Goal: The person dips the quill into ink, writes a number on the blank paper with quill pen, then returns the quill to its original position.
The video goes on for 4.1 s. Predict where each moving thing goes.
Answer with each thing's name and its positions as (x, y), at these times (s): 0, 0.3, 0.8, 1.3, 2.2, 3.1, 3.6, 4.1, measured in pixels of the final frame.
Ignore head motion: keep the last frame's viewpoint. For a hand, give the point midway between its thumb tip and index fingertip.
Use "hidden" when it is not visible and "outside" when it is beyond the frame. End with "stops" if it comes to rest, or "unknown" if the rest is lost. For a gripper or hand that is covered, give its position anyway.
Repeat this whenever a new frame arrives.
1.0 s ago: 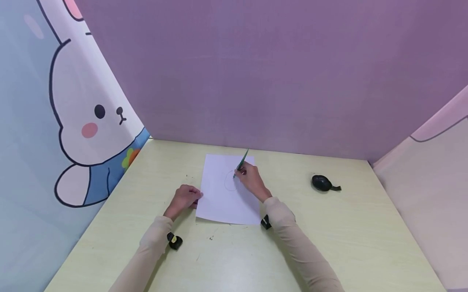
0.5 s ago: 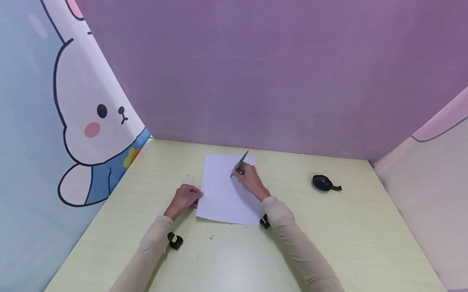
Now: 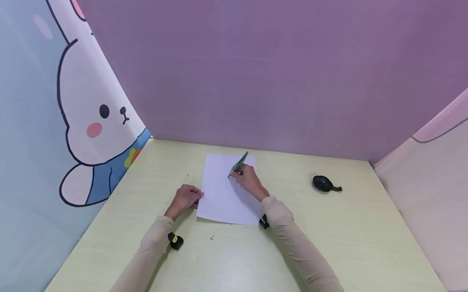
green quill pen: (238, 165) (238, 165) (238, 163) (251, 160) (275, 170) (281, 184) (290, 188) (294, 190)
right hand: (230, 173) (229, 173) (229, 172) (244, 167) (270, 169) (281, 174) (288, 176) (293, 179)

